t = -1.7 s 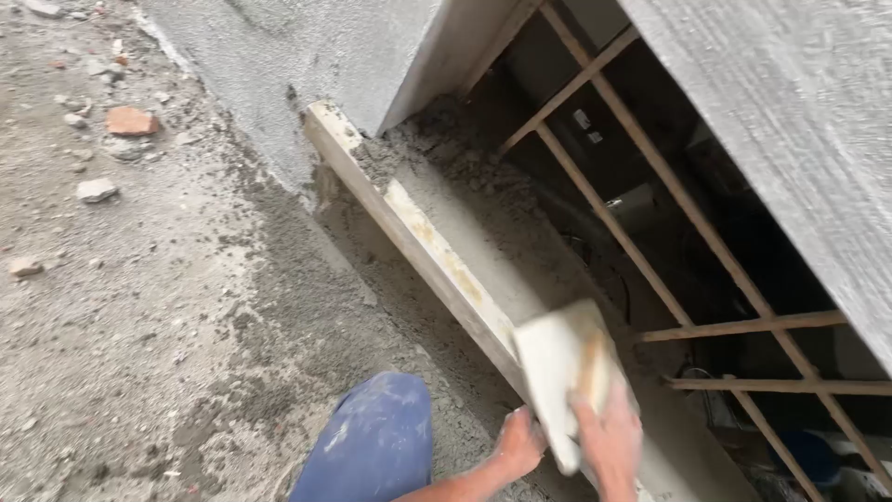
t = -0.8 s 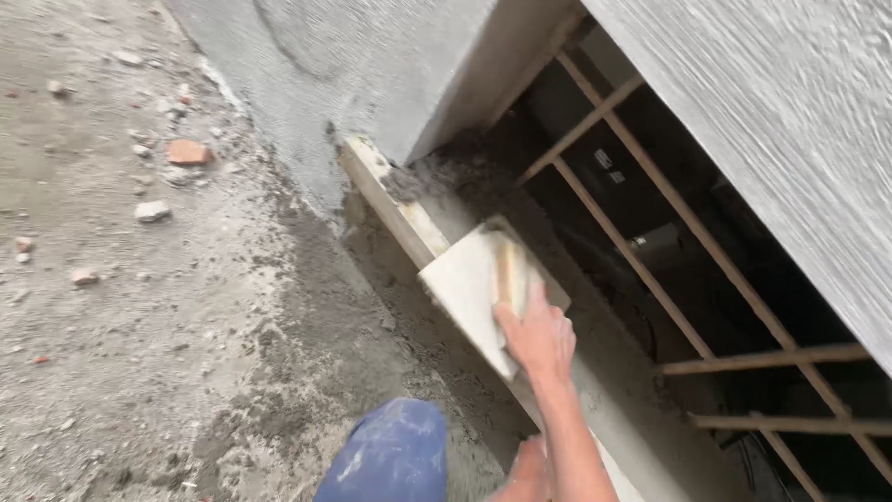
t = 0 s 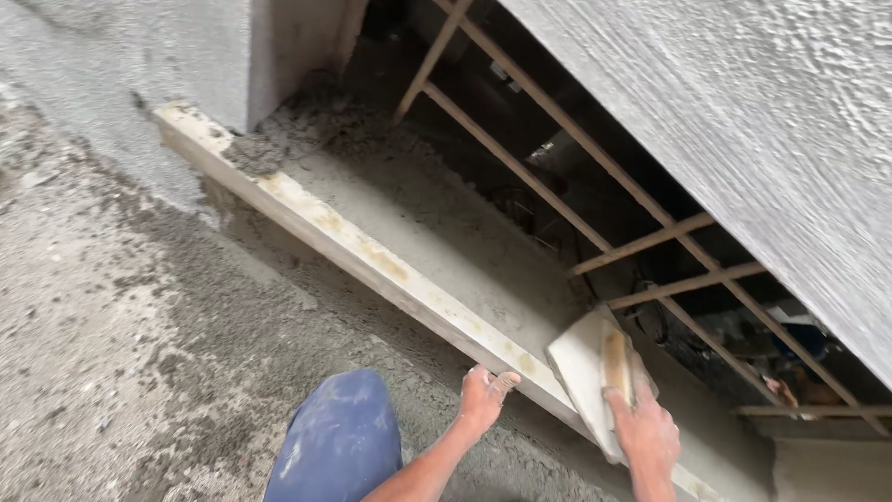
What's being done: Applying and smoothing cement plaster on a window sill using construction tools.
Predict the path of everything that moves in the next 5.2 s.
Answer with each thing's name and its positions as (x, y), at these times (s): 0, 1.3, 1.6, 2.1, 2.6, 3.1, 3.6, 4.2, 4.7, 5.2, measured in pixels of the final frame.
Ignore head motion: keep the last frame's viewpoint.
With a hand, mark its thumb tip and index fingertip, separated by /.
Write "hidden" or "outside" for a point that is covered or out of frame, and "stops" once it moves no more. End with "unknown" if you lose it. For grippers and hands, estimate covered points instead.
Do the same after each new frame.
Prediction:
white plastering float with wooden handle: (602, 376) (689, 438) (650, 412) (536, 351) (709, 450) outside (724, 459) (682, 461) (713, 475) (668, 405)
long metal straightedge: (439, 312) (470, 347) (468, 349) (447, 334) (457, 344) (459, 339) (459, 339) (456, 328) (457, 333) (461, 336)
left hand: (519, 377)/(498, 383) (505, 376)/(492, 380) (502, 379)/(484, 391) (494, 384)/(480, 368) (485, 368)/(479, 372) (483, 359)/(477, 359) (482, 357)/(476, 356) (478, 354)/(469, 359) (481, 352)/(477, 355) (485, 360)/(482, 362)
right hand: (606, 390)/(635, 377) (684, 446)/(724, 452) (641, 420)/(681, 416) (556, 388)/(569, 342) (716, 471)/(744, 463) outside (729, 464)/(760, 463) (684, 481)/(722, 467) (720, 480)/(752, 488) (666, 409)/(688, 426)

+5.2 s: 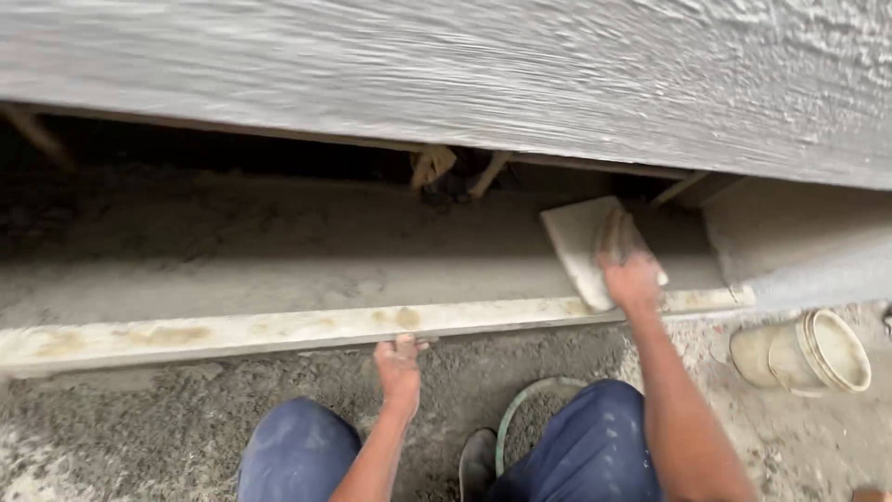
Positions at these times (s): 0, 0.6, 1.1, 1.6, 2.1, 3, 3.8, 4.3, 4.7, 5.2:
white plastering float with wooden handle: (601, 248) (396, 300) (573, 277) (497, 291) (180, 329) (385, 295) (302, 293) (248, 299) (288, 323) (162, 342)
long metal straightedge: (374, 325) (358, 326) (379, 327) (370, 325) (410, 306) (337, 306) (331, 317) (300, 326) (332, 305) (350, 311)
left hand: (407, 332)/(412, 331) (412, 339)/(413, 335) (418, 334)/(425, 338) (424, 329)/(428, 332) (418, 326)/(416, 320) (419, 320)/(417, 327) (430, 333)/(414, 313) (464, 324)/(453, 303) (438, 321)/(421, 305) (434, 330)/(432, 335)
right hand: (599, 255)/(628, 254) (421, 308)/(446, 254) (583, 285)/(607, 265) (507, 281)/(545, 251) (223, 301)/(261, 261) (411, 290)/(447, 244) (333, 293)/(376, 251) (280, 299)/(325, 252) (339, 308)/(365, 256) (239, 304)/(245, 243)

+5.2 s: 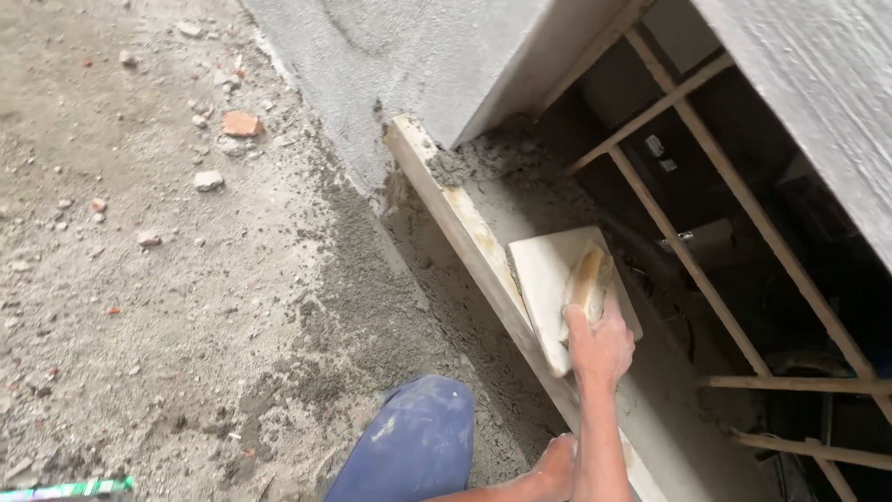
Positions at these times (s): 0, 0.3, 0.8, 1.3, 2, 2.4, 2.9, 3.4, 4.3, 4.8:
white plastering float with wooden handle: (573, 294) (559, 276) (693, 463) outside outside stops
long metal straightedge: (544, 370) (543, 364) (565, 381) (577, 379) stops
left hand: (589, 454)/(578, 454) (584, 455)/(572, 456) (618, 457)/(593, 461) (622, 448)/(605, 449) (625, 445)/(594, 438) (578, 397)/(551, 378) (595, 384)/(566, 377) (597, 386)/(556, 371) stops
right hand: (569, 308)/(599, 283) (559, 292)/(591, 265) (683, 486)/(733, 480) outside outside outside outside outside outside outside

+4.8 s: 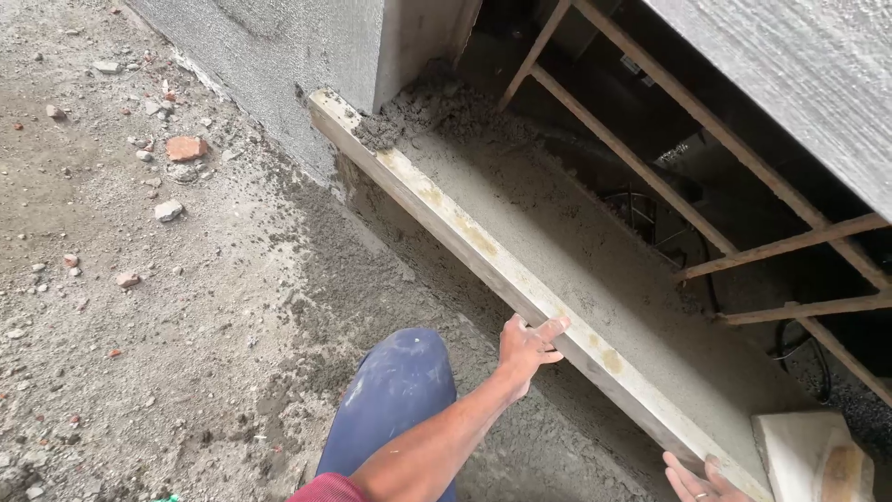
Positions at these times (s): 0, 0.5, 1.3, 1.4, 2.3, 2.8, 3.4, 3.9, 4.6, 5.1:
long metal straightedge: (557, 321) (562, 323) (559, 319) (561, 322) (572, 348) (569, 349) (553, 340) (543, 329) (546, 322) (551, 328)
left hand: (565, 320)/(527, 317) (566, 315)/(532, 312) (563, 314)/(534, 312) (563, 315)/(525, 312) (561, 327)/(542, 326) (559, 329)/(540, 326) (552, 328)/(514, 325) (552, 321)/(525, 314) (558, 319)/(508, 315) (560, 320)/(511, 318)
right hand: (711, 459)/(698, 452) (723, 453)/(721, 459) (717, 452)/(705, 446) (717, 451)/(705, 446) (704, 474)/(690, 468) (701, 470)/(686, 472) (705, 469)/(696, 467) (700, 457)/(692, 456) (699, 450)/(670, 455) (709, 466)/(706, 462)

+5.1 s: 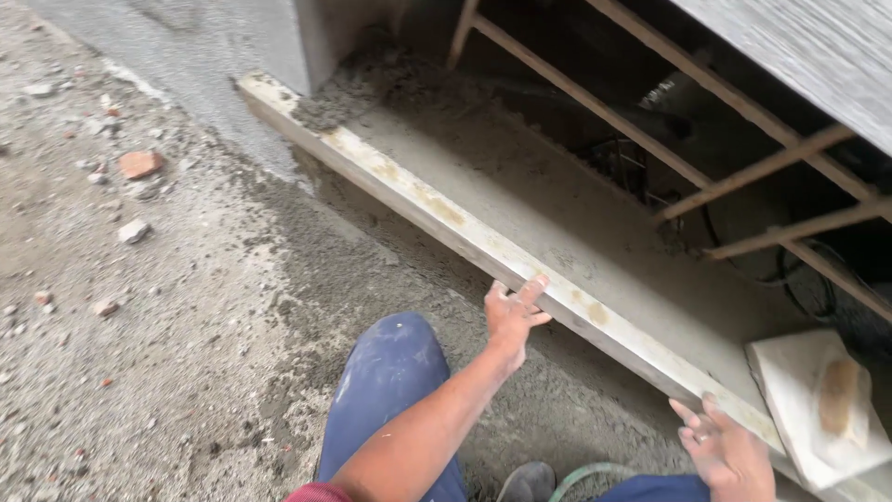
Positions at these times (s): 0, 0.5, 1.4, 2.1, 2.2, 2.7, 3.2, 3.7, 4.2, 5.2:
long metal straightedge: (541, 289) (540, 296) (523, 300) (520, 297) (520, 298) (520, 298) (518, 299) (519, 299) (518, 301) (513, 289)
left hand: (542, 280)/(498, 284) (527, 290)/(507, 294) (521, 309)/(541, 328) (518, 308)/(542, 330) (516, 308)/(540, 331) (517, 307)/(534, 326) (513, 309)/(531, 327) (513, 309)/(524, 327) (513, 310)/(524, 327) (530, 316)/(543, 327)
right hand: (708, 405)/(706, 401) (703, 412)/(698, 417) (672, 406)/(659, 409) (712, 426)/(664, 437) (711, 424)/(668, 434) (709, 421)/(674, 431) (706, 420)/(671, 430) (708, 420)/(680, 427) (708, 420)/(679, 426) unknown

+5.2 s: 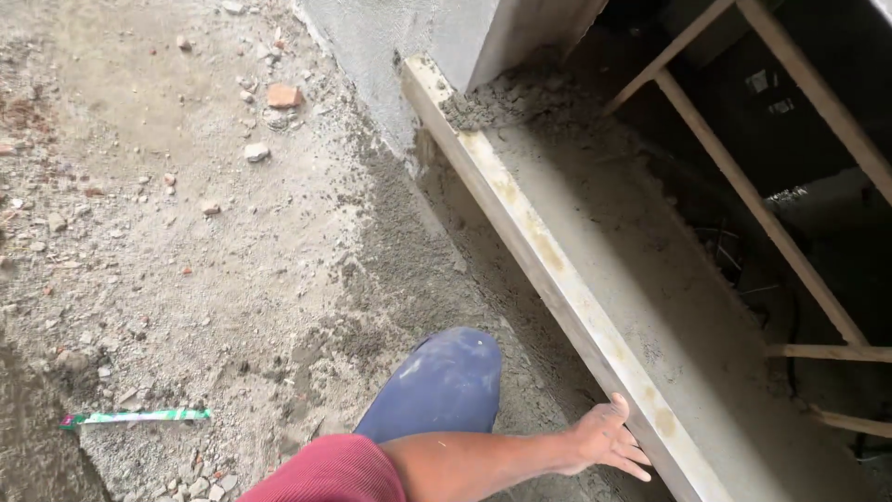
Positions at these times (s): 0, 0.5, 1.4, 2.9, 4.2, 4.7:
long metal straightedge: (606, 356) (636, 374) (632, 381) (634, 401) (627, 391) (627, 354)
left hand: (621, 391)/(623, 406) (637, 398)/(636, 411) (630, 392)/(634, 411) (649, 433)/(614, 415) (642, 418)/(617, 417) (636, 384)/(648, 404)

